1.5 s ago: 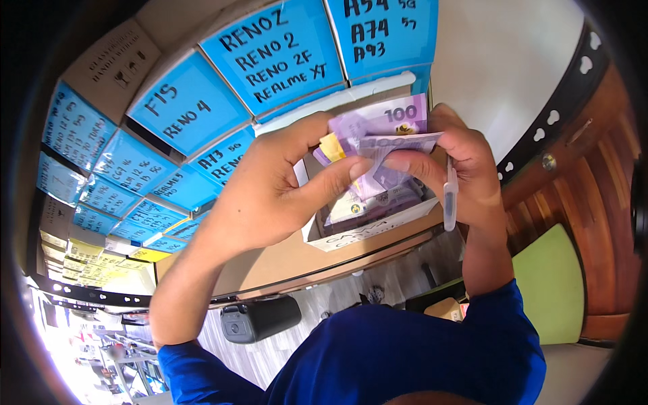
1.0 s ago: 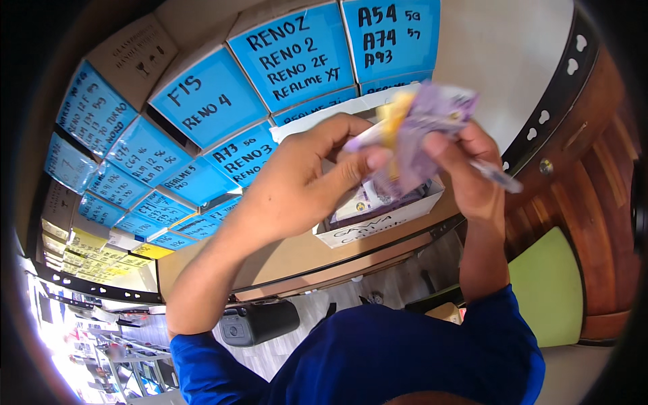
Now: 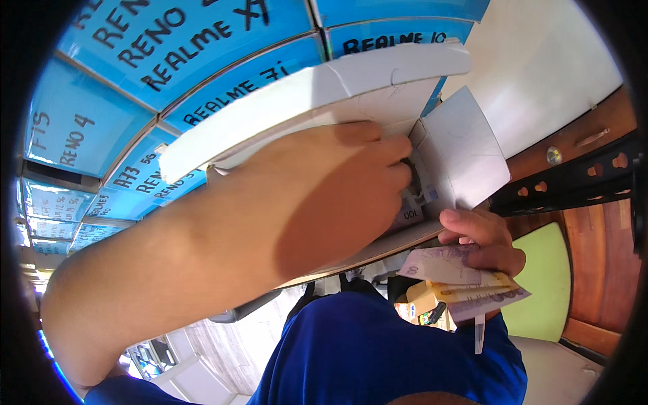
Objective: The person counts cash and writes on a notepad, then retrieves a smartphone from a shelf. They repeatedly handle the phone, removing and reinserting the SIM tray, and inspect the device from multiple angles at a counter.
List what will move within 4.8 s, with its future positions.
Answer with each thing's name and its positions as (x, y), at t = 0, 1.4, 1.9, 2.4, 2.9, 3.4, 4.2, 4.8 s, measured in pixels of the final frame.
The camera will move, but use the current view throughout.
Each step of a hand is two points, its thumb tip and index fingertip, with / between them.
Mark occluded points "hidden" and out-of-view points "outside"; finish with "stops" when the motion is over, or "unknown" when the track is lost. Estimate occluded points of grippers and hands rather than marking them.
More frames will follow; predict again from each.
bunch of purple and yellow banknotes: (466, 283) (459, 289) (459, 292) (461, 290) (459, 273) (451, 276) (459, 283) (454, 288)
blue 1000-peso banknote: (425, 187) (399, 186) (375, 177) (378, 159) (387, 120) (358, 132) (361, 154) (360, 197)
folded purple 100-peso banknotes: hidden hidden hidden hidden (291, 245) (250, 256) (286, 264) (284, 286)
white cardboard cash box: (375, 167) (363, 175) (353, 181) (358, 178) (348, 187) (350, 198) (343, 183) (358, 177)
left hand: (356, 219)/(376, 206) (368, 235)/(345, 198) (322, 216)/(309, 204) (324, 199)/(304, 197) (322, 165)/(305, 163) (277, 162)/(282, 150) (308, 202)/(298, 198) (325, 239)/(310, 229)
right hand: (446, 283)/(468, 259) (434, 283)/(471, 262) (438, 291)/(468, 268) (443, 290)/(466, 264) (445, 286)/(465, 252) (437, 289)/(461, 252) (435, 290)/(465, 260) (430, 282)/(467, 259)

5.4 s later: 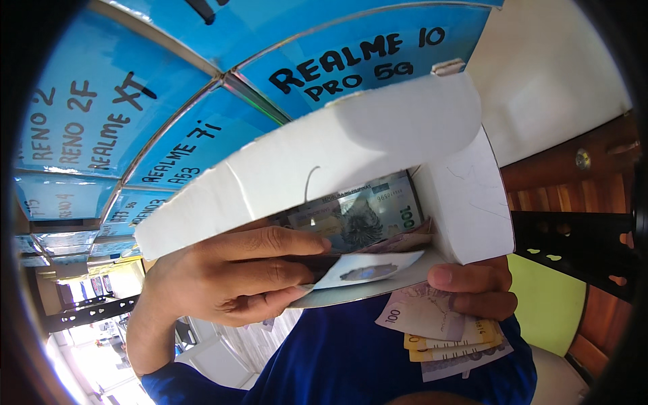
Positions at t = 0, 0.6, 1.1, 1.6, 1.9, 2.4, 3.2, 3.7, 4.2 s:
bunch of purple and yellow banknotes: (443, 331) (461, 309) (459, 300) (457, 299) (452, 295) (453, 287) (451, 282) (450, 274) (456, 266)
white ballpoint pen: hidden (471, 364) (469, 352) (468, 352) (467, 346) (468, 338) (468, 333) (469, 325) (480, 324)
blue 1000-peso banknote: (364, 269) (395, 218) (391, 219) (317, 209) (407, 151) (410, 135) (386, 217) (383, 276) (391, 274)
folded purple 100-peso banknotes: (265, 324) (271, 305) (271, 301) (256, 316) (266, 289) (280, 257) (253, 282) (288, 289) (333, 294)
white cardboard cash box: (359, 202) (345, 208) (322, 211) (351, 240) (341, 221) (329, 252) (335, 265) (336, 258) (328, 267)
left hand: (300, 285)/(305, 278) (303, 256)/(301, 241) (314, 252)/(312, 237) (150, 227)/(167, 166) (332, 203)/(317, 184) (318, 190)/(296, 167) (327, 244)/(297, 224) (379, 231)/(416, 147) (290, 292)/(314, 233)
right hand: (419, 317)/(464, 308) (443, 303)/(466, 293) (446, 307)/(463, 278) (439, 292)/(462, 279) (436, 293)/(459, 272) (452, 315)/(458, 265) (450, 301)/(463, 263) (449, 290)/(461, 258) (464, 275)/(468, 238)

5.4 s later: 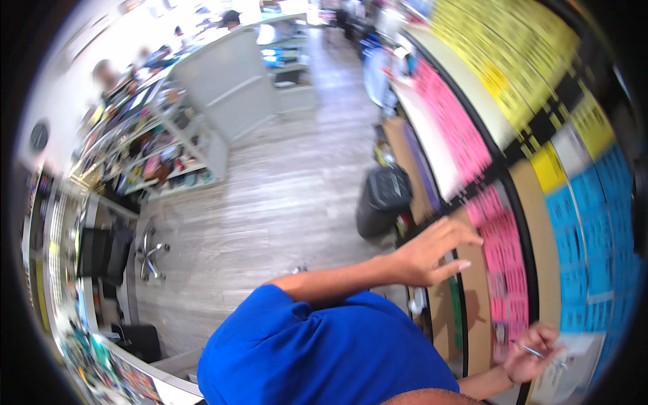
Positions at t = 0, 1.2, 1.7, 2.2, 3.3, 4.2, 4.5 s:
white ballpoint pen: (535, 352) (129, 121) (140, 92) (145, 75) (147, 89) stops
left hand: (464, 267)/(479, 242) (115, 200)/(117, 199) (119, 123)/(120, 119) (145, 106)/(141, 94) stops
right hand: (565, 348)/(542, 345) (119, 125)/(122, 127) (139, 87)/(141, 93) (140, 78)/(144, 81) (142, 97)/(145, 100) stops

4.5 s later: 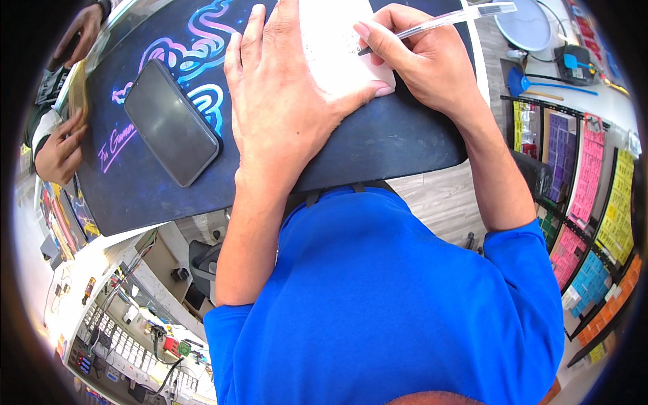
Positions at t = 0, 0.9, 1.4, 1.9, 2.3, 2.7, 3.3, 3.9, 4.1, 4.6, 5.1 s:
white ballpoint pen: (438, 23) (453, 31) (448, 28) (457, 26) (458, 32) (458, 39) (505, 95) (296, 370) (313, 403) outside outside
white notepad: (341, 44) (343, 41) (343, 43) (341, 42) (333, 29) (338, 32) (335, 91) hidden hidden hidden hidden
left hand: (364, 84)/outside (366, 80)/outside (365, 81)/outside (379, 81)/outside (370, 84)/outside (365, 86)/outside (358, 136)/(348, 108) (329, 331)/(319, 330) (343, 353)/(336, 353) (343, 364)/(340, 360) (328, 372)/(327, 369)
right hand: (360, 30)/(373, 47) (375, 28)/(377, 41) (367, 34)/(371, 45) (387, 16)/(383, 32) (383, 17)/(376, 36) (385, 20)/(372, 32) (462, 18)/outside (278, 381)/(273, 375) outside outside outside

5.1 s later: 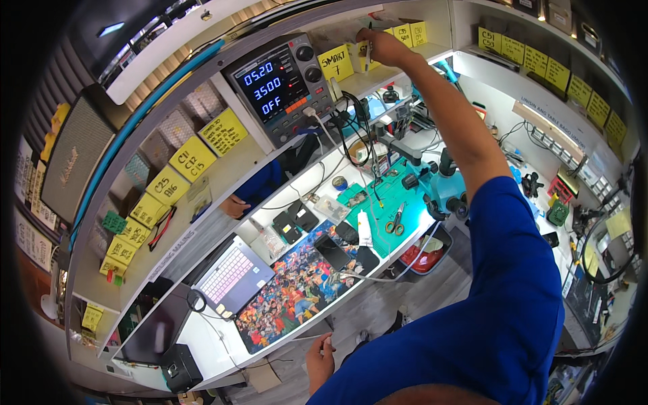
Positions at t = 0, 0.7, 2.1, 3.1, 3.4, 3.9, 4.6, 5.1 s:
left hand: (329, 339)/(331, 335) (364, 307)/(370, 304) unknown
right hand: (363, 54)/(360, 37) (400, 104)/(400, 90) unknown

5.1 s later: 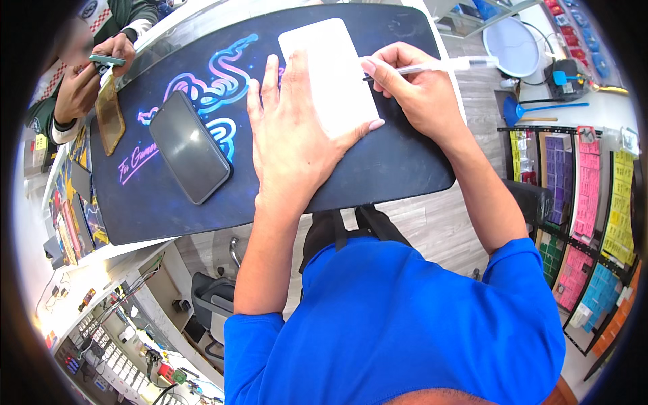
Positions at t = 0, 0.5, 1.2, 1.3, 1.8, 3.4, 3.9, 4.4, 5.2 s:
white ballpoint pen: (433, 67) (436, 69) (424, 91) (423, 93) (449, 86) (423, 60) hidden hidden hidden
white notepad: (330, 79) (331, 79) (332, 80) (332, 79) (331, 78) (357, 69) (362, 74) stops
right hand: (365, 65)/(369, 76) (374, 53)/(368, 62) (380, 48)/(369, 52) (379, 50)/(372, 50) (386, 49)/(372, 45) (378, 48)/(394, 40) unknown

